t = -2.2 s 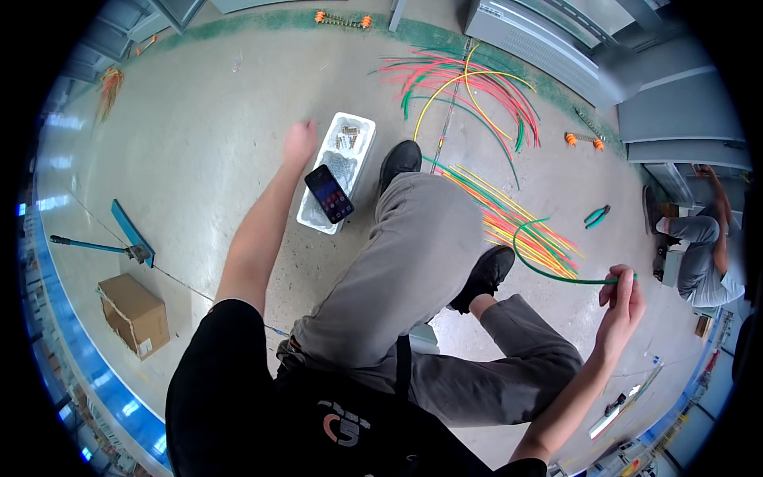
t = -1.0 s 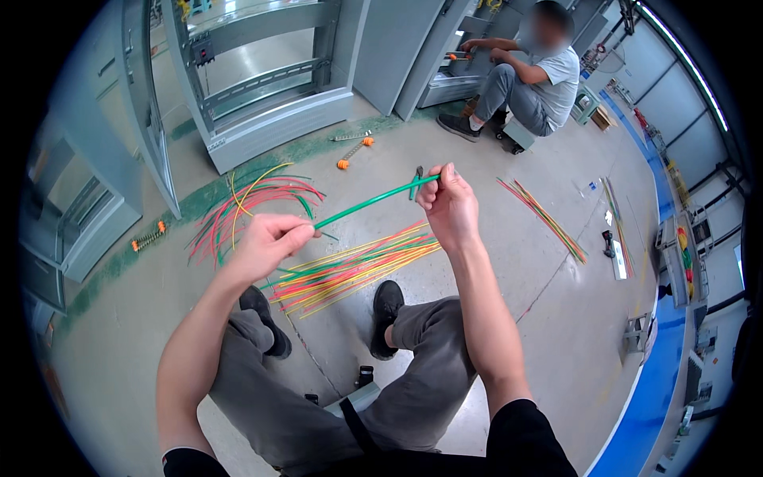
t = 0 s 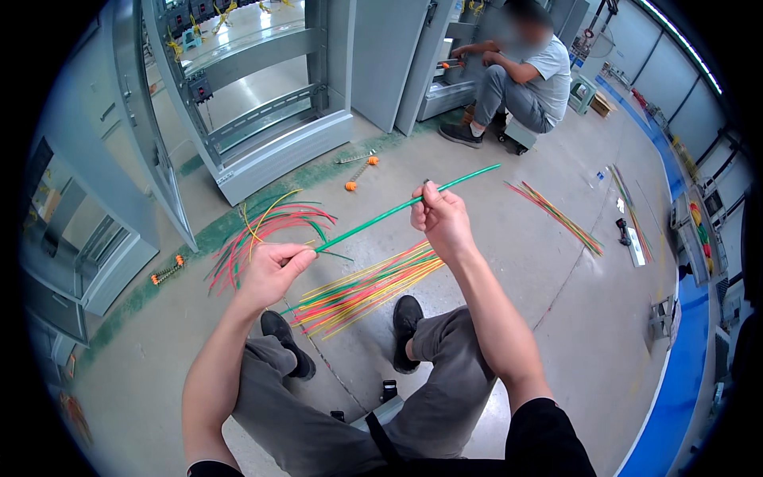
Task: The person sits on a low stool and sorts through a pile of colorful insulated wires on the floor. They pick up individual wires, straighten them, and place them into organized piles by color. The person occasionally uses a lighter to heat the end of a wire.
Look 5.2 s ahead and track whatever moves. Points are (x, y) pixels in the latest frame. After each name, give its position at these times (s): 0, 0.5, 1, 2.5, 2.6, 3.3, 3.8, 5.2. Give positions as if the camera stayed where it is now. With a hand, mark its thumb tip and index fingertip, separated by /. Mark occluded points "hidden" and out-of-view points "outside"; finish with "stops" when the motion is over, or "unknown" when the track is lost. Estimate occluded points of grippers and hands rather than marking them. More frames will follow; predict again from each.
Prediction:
bright green wire: (361, 227) (364, 222) (379, 210) (399, 203) (398, 204) (379, 208) (413, 138) hidden
yellow wire: (260, 221) (260, 221) (260, 221) (260, 221) (260, 221) (260, 221) (260, 221) (361, 223)
left hand: (309, 255)/(311, 255) (312, 251)/(311, 249) (304, 253)/(304, 253) (288, 251)/(288, 253) (287, 250)/(287, 253) (287, 261)/(282, 263) (229, 237)/(229, 228) (259, 280)/(251, 288)
right hand: (433, 181)/(418, 194) (399, 192)/(387, 209) (423, 178)/(408, 193) (444, 172)/(429, 189) (441, 172)/(426, 190) (422, 172)/(409, 188) (398, 162)/(397, 166) (482, 126)/(476, 128)

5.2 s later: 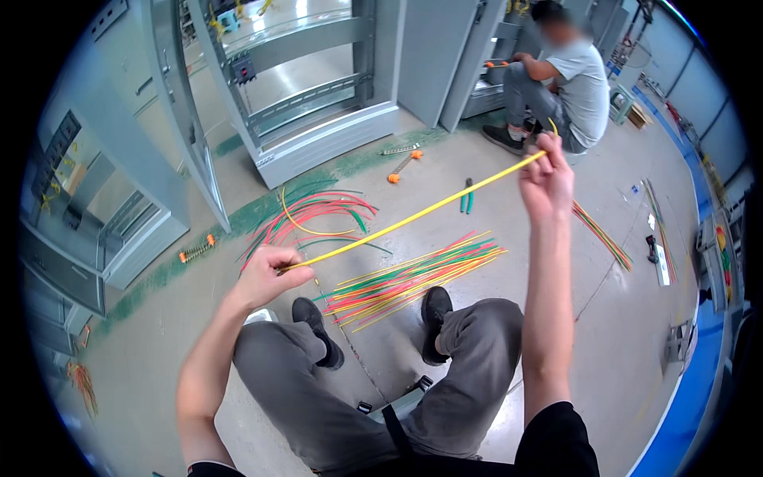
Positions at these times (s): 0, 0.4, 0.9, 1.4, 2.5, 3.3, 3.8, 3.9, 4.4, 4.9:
yellow wire: (411, 218) (376, 253) (393, 247) (401, 247) (393, 233) (414, 221) (426, 217) (425, 220) (417, 226) (439, 216)
left hand: (312, 269)/(302, 277) (367, 256)/(368, 259) (387, 253)/(391, 254) (396, 251)/(395, 251) (383, 241)/(382, 238) (370, 243)/(367, 242) (366, 242)/(363, 240) (368, 242)/(365, 240) (361, 245)/(360, 243) (363, 246)/(362, 246)
right hand: (548, 136)/(542, 137) (467, 189)/(450, 203) (440, 207)/(421, 223) (441, 216)/(425, 221) (431, 205)/(418, 217) (456, 188)/(444, 209) (485, 184)/(470, 196) (486, 183)/(470, 197) (511, 179)/(495, 195) (497, 181)/(482, 197)

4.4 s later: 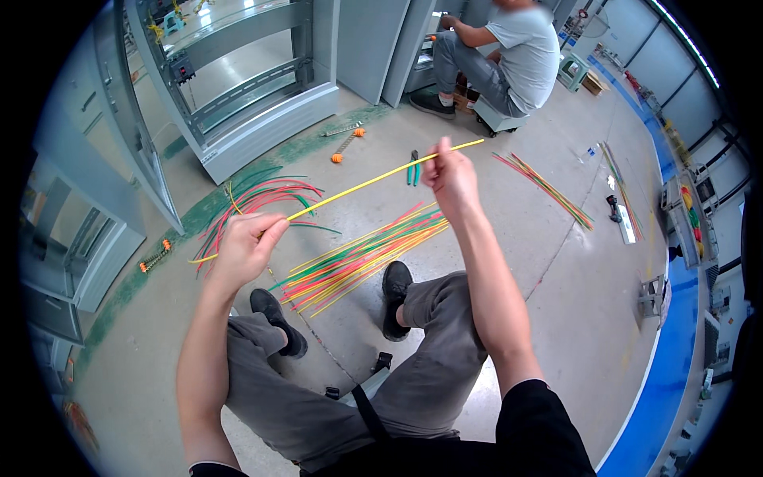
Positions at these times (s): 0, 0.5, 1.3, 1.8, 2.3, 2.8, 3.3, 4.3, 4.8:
yellow wire: (336, 197) (360, 185) (351, 185) (378, 170) (373, 175) (396, 168) (390, 172) (384, 172) (359, 253)
left hand: (286, 224)/(286, 223) (291, 225)/(291, 225) (291, 219)/(291, 218) (281, 218)/(280, 217) (295, 221)/(296, 218) (289, 222)/(289, 220) (283, 226)/(286, 224) (284, 215)/(287, 216) (278, 282)/(281, 281)
right hand: (438, 140)/(423, 157) (422, 143)/(408, 161) (412, 146)/(396, 163) (433, 138)/(411, 154) (403, 147)/(386, 168) (422, 139)/(407, 162) (442, 138)/(427, 156) (414, 149)/(400, 165) (450, 205)/(442, 213)

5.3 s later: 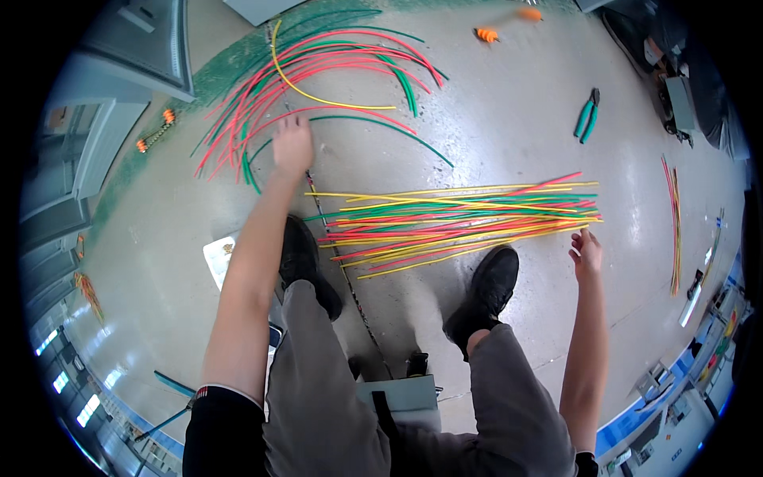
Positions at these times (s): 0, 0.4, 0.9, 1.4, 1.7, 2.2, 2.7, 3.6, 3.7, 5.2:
dark green wire: (342, 117) (357, 177) outside outside outside outside (432, 454) (461, 473) outside (607, 451)
left hand: (303, 139)/(305, 132) (326, 183)/(331, 180) outside outside outside outside outside outside outside outside
right hand: (583, 226)/(576, 228) (549, 243)/(535, 242) unknown

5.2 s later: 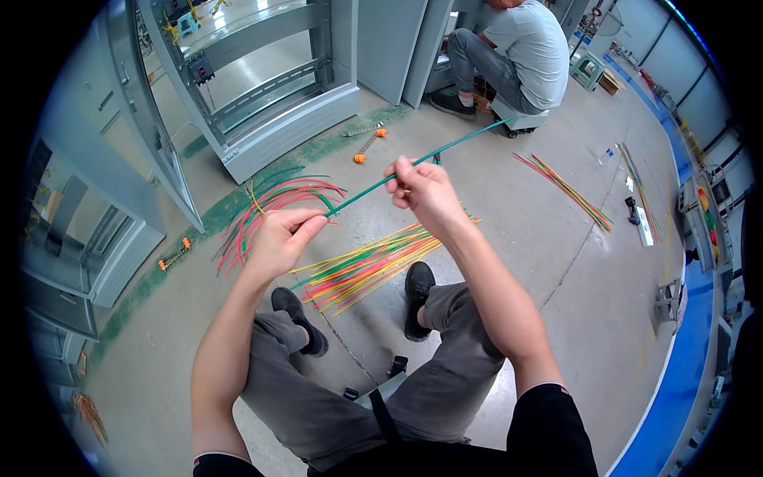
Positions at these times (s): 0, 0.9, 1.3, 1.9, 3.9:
dark green wire: (376, 186) (382, 183) (408, 174) (408, 178) (385, 275)
left hand: (324, 219)/(324, 220) (326, 220)/(327, 220) (326, 219)/(326, 218) (323, 226)/(321, 228) (274, 246)/(273, 242)
right hand: (399, 158)/(386, 178) (415, 152)/(403, 172) (409, 157)/(396, 175) (436, 144)/(424, 165) (440, 239)/(434, 248)

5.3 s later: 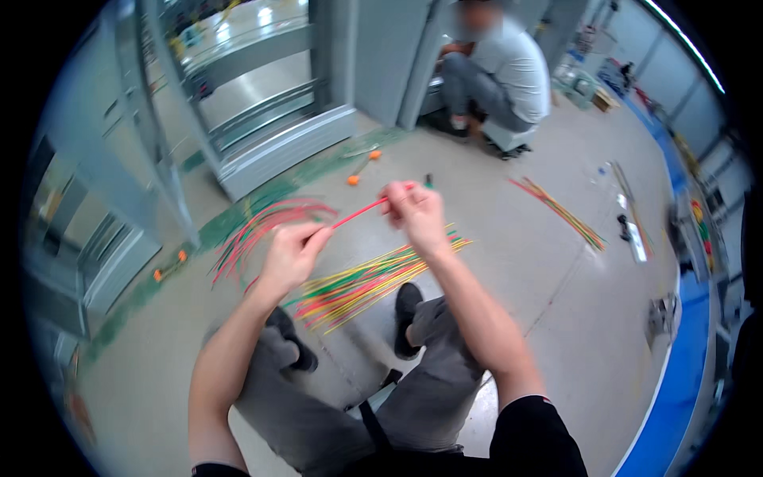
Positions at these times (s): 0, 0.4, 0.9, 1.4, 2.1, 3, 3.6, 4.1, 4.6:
red wire: (336, 225) (332, 227) (317, 226) (312, 228) (341, 213) (383, 204) (376, 208) (382, 203) (410, 195)
left hand: (325, 233)/(321, 239) (328, 234)/(326, 244) (311, 234)/(306, 240) (307, 232)/(303, 237) (301, 236)/(296, 241) (307, 240)/(304, 241) (308, 243)/(307, 244) (317, 236)/(317, 237) (311, 244)/(309, 242)
right hand: (390, 182)/(378, 195) (411, 180)/(396, 198) (403, 171)/(386, 191) (395, 177)/(381, 194) (431, 167)/(414, 183) (441, 162)/(422, 182) (449, 161)/(432, 181) (414, 172)/(401, 191) (451, 162)/(434, 180)

